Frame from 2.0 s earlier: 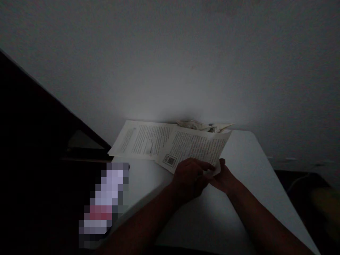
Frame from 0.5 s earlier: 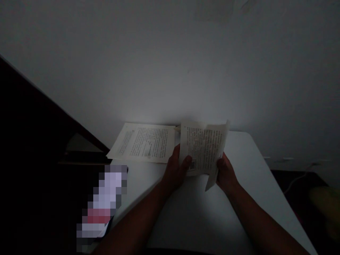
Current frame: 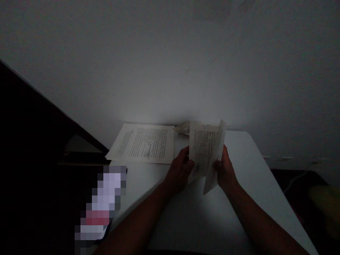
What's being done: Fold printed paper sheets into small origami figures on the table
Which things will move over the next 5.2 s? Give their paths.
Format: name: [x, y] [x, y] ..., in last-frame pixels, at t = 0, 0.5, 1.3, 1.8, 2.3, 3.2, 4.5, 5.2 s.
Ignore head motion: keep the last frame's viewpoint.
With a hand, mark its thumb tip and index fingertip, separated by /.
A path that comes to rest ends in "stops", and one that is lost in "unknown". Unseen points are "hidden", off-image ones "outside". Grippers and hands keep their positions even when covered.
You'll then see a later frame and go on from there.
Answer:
printed paper sheet: [206, 153] [204, 152] [205, 162] [199, 170] stops
left hand: [194, 161]/[196, 147] [198, 164]/[196, 164] [193, 160]/[191, 169] [185, 151]/[182, 160] stops
right hand: [215, 161]/[214, 140] [200, 162]/[220, 138] [214, 153]/[214, 143] [206, 159]/[208, 145] [206, 158]/[208, 145] [205, 159]/[208, 145] [204, 157]/[206, 145] [202, 157]/[206, 144]

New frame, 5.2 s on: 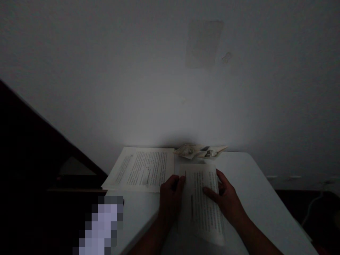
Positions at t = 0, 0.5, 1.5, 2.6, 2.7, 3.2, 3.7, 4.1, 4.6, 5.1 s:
left hand: [185, 177]/[184, 187] [183, 175]/[184, 184] [181, 175]/[183, 183] [181, 175]/[178, 182] stops
right hand: [205, 186]/[207, 169] [207, 186]/[203, 172] [214, 188]/[211, 181] [210, 190]/[211, 191] [210, 194]/[210, 195] [212, 195]/[210, 194] [214, 198]/[210, 195] [214, 204]/[210, 194] [216, 217]/[209, 196] [218, 226]/[209, 197]

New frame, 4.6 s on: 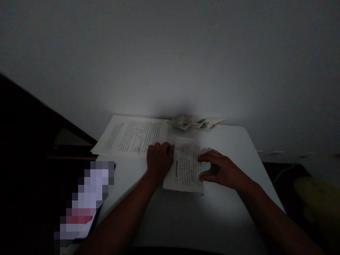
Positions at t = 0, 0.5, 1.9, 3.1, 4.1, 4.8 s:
printed paper sheet: [185, 165] [185, 166] [186, 167] [185, 167] [192, 163] [188, 208]
left hand: [173, 146]/[169, 151] [173, 145]/[169, 151] [173, 145]/[169, 150] [173, 145]/[169, 147] [200, 177]/[199, 166] [182, 152]/[181, 146]
right hand: [201, 179]/[197, 162] [202, 186]/[197, 163] [199, 176]/[198, 146] [203, 194]/[194, 147] [201, 156]/[203, 140] [205, 157]/[205, 150]

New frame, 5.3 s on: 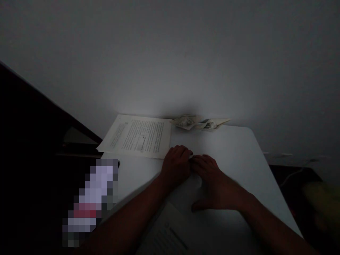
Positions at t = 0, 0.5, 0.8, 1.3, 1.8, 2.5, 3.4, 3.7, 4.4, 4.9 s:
printed paper sheet: [169, 232] [193, 210] [202, 183] [197, 186] [201, 171] [204, 172] [203, 177] [203, 177] [203, 174] [203, 174]
left hand: [187, 159]/[192, 156] [182, 153]/[189, 152] [189, 168]/[197, 163] [192, 168]/[192, 160] [190, 160]/[186, 162] [190, 150]/[186, 149] [191, 150]/[189, 153] [191, 150]/[189, 153] [190, 148]/[187, 154] [189, 148]/[187, 154]
right hand: [193, 217]/[186, 169] [199, 177]/[199, 152] [210, 153]/[210, 144] [216, 149]/[217, 143] [217, 149]/[217, 143] [215, 154]/[222, 136] [211, 154]/[216, 139] [211, 154]/[217, 139] [215, 152]/[220, 138] [218, 151]/[224, 136]

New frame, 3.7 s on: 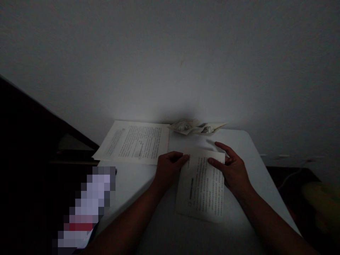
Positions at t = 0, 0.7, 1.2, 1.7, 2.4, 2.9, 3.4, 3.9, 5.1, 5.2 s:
printed paper sheet: [202, 183] [202, 181] [202, 180] [201, 183] [200, 186] [197, 185] [194, 188] [194, 188] [192, 186] [192, 186]
left hand: [189, 155]/[187, 158] [188, 154]/[185, 160] [187, 154]/[185, 160] [186, 153]/[184, 160] [185, 155]/[183, 160] [185, 157]/[182, 162] [181, 158]/[180, 164] [180, 160]/[176, 165] [179, 158]/[175, 161] [179, 158]/[176, 161]
right hand: [210, 159]/[215, 143] [213, 157]/[218, 142] [216, 156]/[222, 140] [216, 158]/[219, 157] [221, 156]/[224, 162] [215, 158]/[217, 156] [210, 162]/[208, 162] [210, 161]/[208, 160] [210, 170]/[206, 157] [210, 172]/[206, 157]

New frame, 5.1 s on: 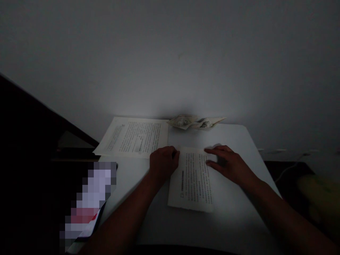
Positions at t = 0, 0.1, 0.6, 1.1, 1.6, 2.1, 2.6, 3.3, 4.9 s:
printed paper sheet: [191, 178] [191, 178] [191, 178] [190, 178] [190, 177] [192, 177] [193, 177] [192, 178] [205, 144]
left hand: [178, 152]/[174, 155] [178, 152]/[175, 155] [178, 152]/[175, 155] [178, 152]/[174, 155] [176, 148]/[173, 150] [211, 187]/[203, 158] [212, 186]/[203, 157] [203, 171]/[197, 150] [188, 154]/[192, 154]
right hand: [209, 163]/[205, 151] [208, 165]/[205, 151] [210, 185]/[207, 151] [213, 207]/[202, 157] [213, 209]/[203, 157] [213, 208]/[204, 155] [206, 158]/[201, 141] [207, 152]/[206, 146] [217, 153]/[214, 157]

